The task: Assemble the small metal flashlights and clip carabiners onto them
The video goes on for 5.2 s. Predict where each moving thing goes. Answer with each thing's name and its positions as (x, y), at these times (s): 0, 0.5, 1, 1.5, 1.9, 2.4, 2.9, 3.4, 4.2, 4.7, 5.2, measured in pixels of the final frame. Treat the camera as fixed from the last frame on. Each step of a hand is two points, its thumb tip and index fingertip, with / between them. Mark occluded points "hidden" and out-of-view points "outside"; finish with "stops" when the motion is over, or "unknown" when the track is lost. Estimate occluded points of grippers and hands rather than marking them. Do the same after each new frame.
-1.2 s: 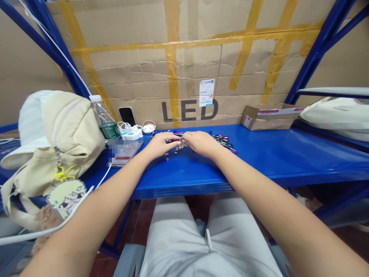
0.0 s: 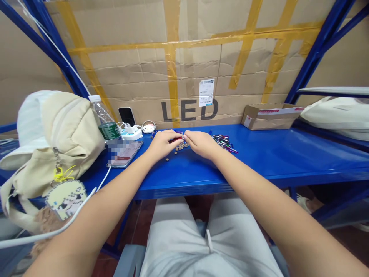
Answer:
red metal flashlight: (178, 138) (177, 141) (180, 136) (198, 135) stops
silver metal flashlight: hidden hidden hidden hidden hidden hidden hidden (170, 133) (174, 143) (173, 138) (173, 137)
left hand: (182, 140)/(185, 138) (182, 146)/(183, 147) (183, 140)/(184, 138) (165, 139)/(166, 135) (168, 141)/(171, 140) (165, 133)/(167, 133) (160, 136)/(161, 136) (171, 140)/(173, 139) (178, 148)/(179, 148) (174, 139)/(180, 137) (171, 142)/(176, 141)
right hand: (183, 137)/(185, 141) (182, 144)/(184, 145) (183, 136)/(185, 140) (203, 130)/(205, 135) (209, 134)/(210, 137) (209, 134)/(209, 133) (201, 133)/(201, 134) (175, 155)/(175, 153) (181, 140)/(177, 141) (182, 139)/(180, 138) (168, 160)/(167, 160)

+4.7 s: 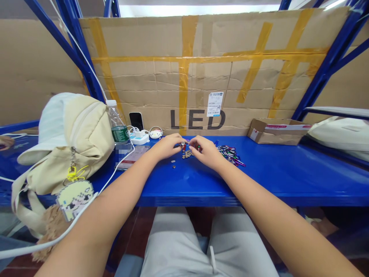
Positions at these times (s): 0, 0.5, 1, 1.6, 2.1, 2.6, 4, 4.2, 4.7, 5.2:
silver metal flashlight: (182, 145) (181, 144) (182, 148) (182, 147) (181, 146) (180, 143) (177, 141) (175, 141) (177, 147) (180, 148)
left hand: (182, 147)/(188, 145) (179, 149)/(184, 149) (182, 151)/(183, 153) (181, 151)/(183, 152) (180, 151)/(183, 150) (181, 148)/(181, 142) (177, 146)/(179, 140) (176, 146)/(178, 140) (177, 153)/(183, 137) (179, 155)/(188, 138)
right hand: (191, 147)/(189, 147) (175, 167)/(174, 167) (185, 147)/(185, 147) (187, 149)/(187, 146) (185, 158)/(182, 157) (185, 158)/(184, 157) (176, 161)/(175, 160) (174, 161)/(173, 161) (181, 148)/(183, 151) (183, 149)/(185, 150)

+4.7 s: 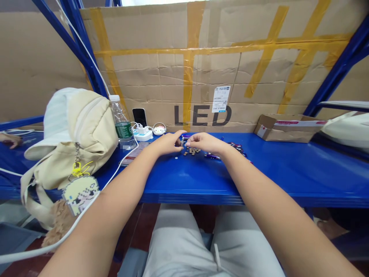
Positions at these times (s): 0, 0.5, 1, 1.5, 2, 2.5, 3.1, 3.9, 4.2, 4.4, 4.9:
silver metal flashlight: (182, 143) (184, 145) (181, 143) (182, 143) (181, 143) (184, 144) (188, 144) (199, 142) stops
silver flashlight end cap with clip: hidden hidden hidden hidden hidden (237, 154) (234, 150) (204, 142) (205, 137) (204, 138) (205, 142)
right hand: (186, 145)/(188, 148) (187, 145)/(189, 147) (187, 153)/(185, 151) (187, 142)/(185, 142) (212, 141)/(211, 142) (239, 155)/(236, 156) (232, 151)/(234, 154) (203, 137)/(204, 142) (205, 133)/(207, 139) (204, 134)/(205, 139) (204, 139)/(208, 146)

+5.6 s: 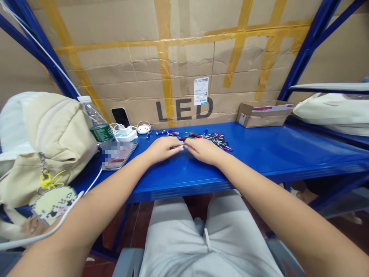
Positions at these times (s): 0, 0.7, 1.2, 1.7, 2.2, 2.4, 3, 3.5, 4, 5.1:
silver metal flashlight: (181, 144) (183, 143) (182, 145) (183, 141) (182, 145) (181, 145) (183, 144) (184, 136) (191, 136) hidden
silver flashlight end cap with clip: (184, 144) (185, 142) (184, 146) (186, 142) (185, 145) (186, 144) (188, 140) (191, 136) (200, 134) hidden
left hand: (183, 148)/(186, 147) (183, 146)/(186, 143) (184, 149)/(186, 151) (184, 145)/(185, 144) (182, 149)/(184, 150) (182, 150)/(185, 151) (184, 149)/(184, 148) (183, 140)/(184, 134) (158, 133)/(160, 132) (170, 136)/(172, 136)
right hand: (186, 146)/(188, 150) (186, 142)/(189, 150) (185, 149)/(187, 150) (185, 140)/(191, 152) (187, 148)/(187, 146) (189, 148)/(185, 148) (187, 148)/(186, 150) (191, 135)/(191, 142) (200, 133)/(204, 141) (185, 155)/(189, 153)

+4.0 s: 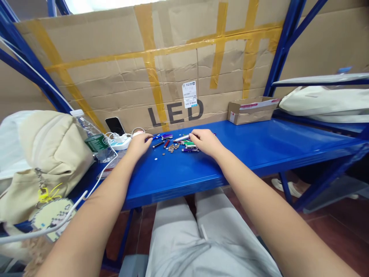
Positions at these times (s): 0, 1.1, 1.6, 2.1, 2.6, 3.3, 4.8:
black metal flashlight: (159, 144) hidden (154, 140) (164, 148) (166, 149) (151, 138) (161, 145)
left hand: (152, 138)/(154, 137) (165, 140)/(166, 140) (157, 146)/(156, 142) (164, 152)/(165, 148) (168, 153)/(168, 151) (153, 139)/(156, 136) (159, 150)/(161, 147)
right hand: (191, 134)/(195, 142) (179, 157)/(182, 154) (171, 153)/(171, 150) (169, 144)/(169, 143) (169, 145)/(169, 144) (157, 159)/(158, 156) (168, 139)/(165, 141)

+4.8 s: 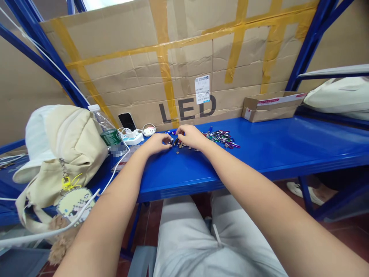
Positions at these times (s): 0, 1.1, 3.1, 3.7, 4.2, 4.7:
left hand: (171, 146)/(172, 143) (171, 145)/(172, 134) (173, 146)/(173, 135) (175, 145)/(175, 141) (172, 145)/(172, 141) (173, 146)/(172, 142)
right hand: (180, 135)/(177, 137) (184, 148)/(184, 148) unknown

